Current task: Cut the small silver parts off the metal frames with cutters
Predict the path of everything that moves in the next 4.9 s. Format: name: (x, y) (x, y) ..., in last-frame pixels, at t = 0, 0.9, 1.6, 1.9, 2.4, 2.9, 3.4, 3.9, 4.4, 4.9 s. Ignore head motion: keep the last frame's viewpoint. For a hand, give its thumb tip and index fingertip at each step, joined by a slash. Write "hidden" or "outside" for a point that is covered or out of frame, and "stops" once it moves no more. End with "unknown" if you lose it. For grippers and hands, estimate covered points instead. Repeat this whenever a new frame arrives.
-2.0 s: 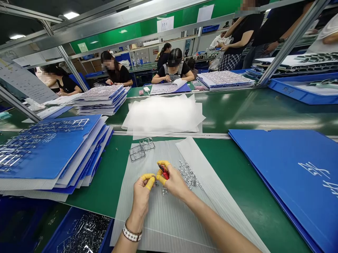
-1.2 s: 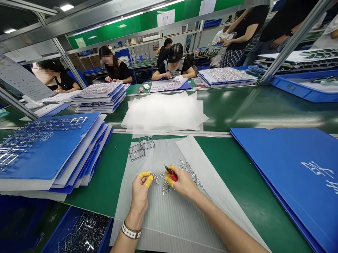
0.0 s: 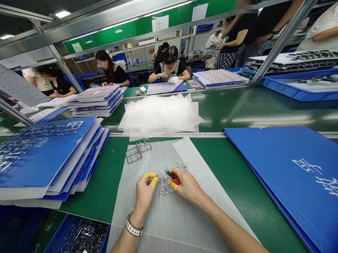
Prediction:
red-handled cutters: (174, 177) (207, 191) (202, 187) (194, 195) (207, 188) (204, 185) (198, 179) (184, 178) (169, 174) (148, 198)
silver metal grid frame: (134, 155) (135, 153) (115, 154) (111, 156) (109, 165) (136, 178) (131, 155) (141, 177) (151, 179) (146, 180)
silver metal grid frame: (144, 145) (144, 145) (128, 153) (125, 153) (143, 147) stops
translucent white foam sheet: (172, 198) (172, 198) (172, 198) (172, 198) (172, 198) (175, 195) (172, 187) (164, 187) stops
left hand: (158, 177)/(157, 175) (136, 161)/(135, 147) (119, 160)/(118, 150) (113, 159)/(108, 153) (112, 167)/(107, 163) (135, 183)/(131, 171) (130, 156)/(125, 150) (129, 170)/(143, 171) (129, 179)/(139, 171) (138, 173)/(140, 165)
right hand: (172, 180)/(174, 181) (203, 193)/(195, 180) (196, 188)/(193, 176) (189, 193)/(186, 182) (202, 187)/(203, 180) (202, 184)/(201, 177) (196, 180)/(197, 174) (177, 178)/(176, 171) (161, 175)/(164, 174) (147, 199)/(144, 190)

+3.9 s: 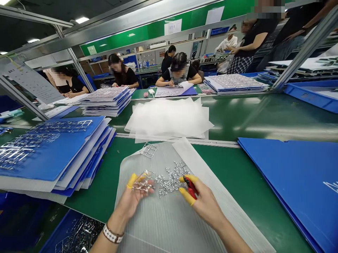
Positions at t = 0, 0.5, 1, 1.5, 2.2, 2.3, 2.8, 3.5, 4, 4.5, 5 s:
red-handled cutters: (190, 188) (174, 182) (150, 204) (170, 189) (172, 212) (168, 216) (159, 195) (151, 196) (150, 195) (156, 189) (156, 188)
silver metal grid frame: (145, 182) (155, 185) (150, 185) (148, 196) (136, 194) (134, 194) (140, 193) (142, 193) stops
left hand: (133, 173)/(147, 175) (132, 182)/(142, 174) (142, 177)/(144, 168) (128, 180)/(139, 175) unknown
right hand: (183, 187)/(182, 179) (165, 182)/(168, 181) (150, 205)/(146, 195) (160, 193)/(163, 189) (165, 218)/(162, 198) (165, 227)/(160, 202) (163, 200)/(163, 197) (150, 197)/(153, 190) (151, 198)/(154, 190) (155, 192)/(160, 186) (155, 188)/(161, 185)

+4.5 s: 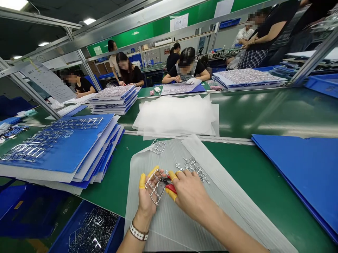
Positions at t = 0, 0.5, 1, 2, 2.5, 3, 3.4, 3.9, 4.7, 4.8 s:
red-handled cutters: (168, 184) (168, 183) (168, 183) (164, 194) (168, 187) (167, 185) (174, 182) (176, 177) (161, 189) (160, 190)
silver metal grid frame: (156, 186) (157, 188) (158, 188) (155, 184) (151, 182) (153, 184) (153, 183) (165, 171) (150, 186) (150, 188)
left hand: (145, 173)/(158, 169) (147, 173)/(160, 169) (148, 173)/(160, 170) (142, 170)/(155, 166) (138, 169)/(152, 165) (141, 171)/(155, 167) (144, 178)/(151, 166) (154, 187)/(145, 167) (133, 173)/(151, 168) (134, 174)/(152, 168)
right hand: (167, 187)/(172, 182) (168, 184)/(173, 180) (168, 184)/(173, 182) (166, 197)/(171, 194) (169, 190)/(173, 187) (169, 186)/(173, 184) (170, 183)/(173, 183) (167, 182)/(168, 177) (161, 192)/(164, 187) (159, 191)/(163, 184)

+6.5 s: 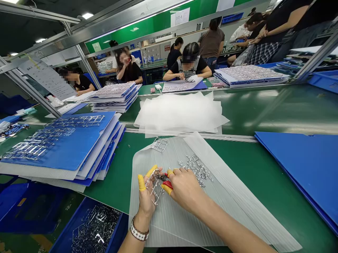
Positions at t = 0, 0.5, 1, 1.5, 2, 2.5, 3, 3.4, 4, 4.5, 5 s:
red-handled cutters: (165, 180) (165, 179) (165, 184) (164, 184) (160, 189) (159, 189) (165, 185) (168, 188) (159, 187) (174, 180) (182, 180)
silver metal grid frame: (155, 186) (155, 186) (150, 185) (150, 184) (147, 181) (149, 181) (135, 186) hidden hidden hidden hidden
left hand: (140, 173)/(156, 167) (140, 173)/(157, 168) (133, 170)/(151, 165) (135, 172)/(152, 165) (129, 170)/(147, 163) (132, 171)/(149, 163) (116, 179)/(133, 167) (68, 215)/(60, 211) (111, 193)/(112, 187) (148, 181)/(150, 179) (150, 181)/(149, 181)
right hand: (165, 182)/(170, 179) (166, 182)/(171, 179) (165, 187)/(170, 183) (165, 187)/(170, 183) (160, 193)/(165, 187) (159, 193)/(164, 186) (167, 188)/(170, 183) (172, 191)/(170, 190) (166, 190)/(164, 187) (178, 184)/(175, 183) (179, 182)/(176, 177)

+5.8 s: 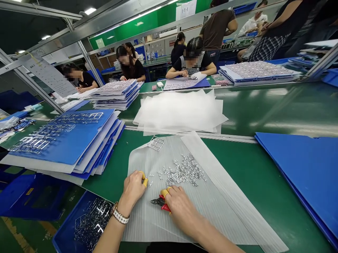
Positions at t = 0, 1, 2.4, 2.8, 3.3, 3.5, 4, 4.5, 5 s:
red-handled cutters: (162, 203) (175, 182) (182, 172) (177, 175) (151, 173) (149, 174) (156, 168) (174, 172) (172, 173)
small silver part: (147, 178) (146, 175) (168, 171) hidden hidden hidden hidden hidden hidden
left hand: (145, 178)/(144, 180) (145, 175)/(145, 177) (167, 174)/(168, 174) (148, 172)/(151, 170) (147, 185)/(150, 184) (145, 188)/(151, 185) (147, 187)/(151, 186) (158, 177)/(159, 174) (159, 175)/(158, 172)
right hand: (173, 201)/(165, 200) (168, 187)/(166, 181) (172, 173)/(173, 167) (175, 177)/(172, 171) (156, 174)/(152, 173) (154, 174)/(151, 173) (157, 174)/(154, 170) (165, 175)/(166, 169) (163, 177)/(165, 170)

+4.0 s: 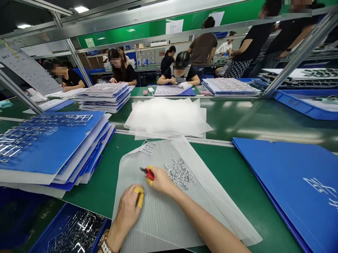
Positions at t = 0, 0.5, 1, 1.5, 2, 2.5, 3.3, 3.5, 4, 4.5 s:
red-handled cutters: (148, 173) (167, 177) (165, 178) (168, 178) (170, 176) (191, 170) (190, 168) (181, 171) (162, 180) (151, 189)
silver metal grid frame: (148, 148) (148, 148) (148, 148) (148, 148) (148, 148) (148, 148) (161, 157) (163, 185) (148, 193) (142, 201)
small silver part: hidden (155, 180) (154, 179) (160, 179) (162, 181) hidden hidden hidden hidden hidden
left hand: (139, 194)/(144, 192) (151, 183)/(152, 179) (152, 180)/(150, 177) (159, 180)/(158, 178) (163, 183)/(163, 181) (167, 173)/(169, 169) (148, 164)/(152, 161) (143, 187)/(151, 181) (130, 186)/(131, 177) (131, 174)/(148, 180)
right hand: (149, 179)/(146, 175) (158, 180)/(159, 174) (157, 182)/(158, 174) (160, 181)/(161, 173) (163, 178)/(163, 177) (183, 171)/(182, 167) (182, 165)/(181, 166) (171, 171)/(174, 171) (151, 184)/(155, 183) (150, 195)/(152, 195)

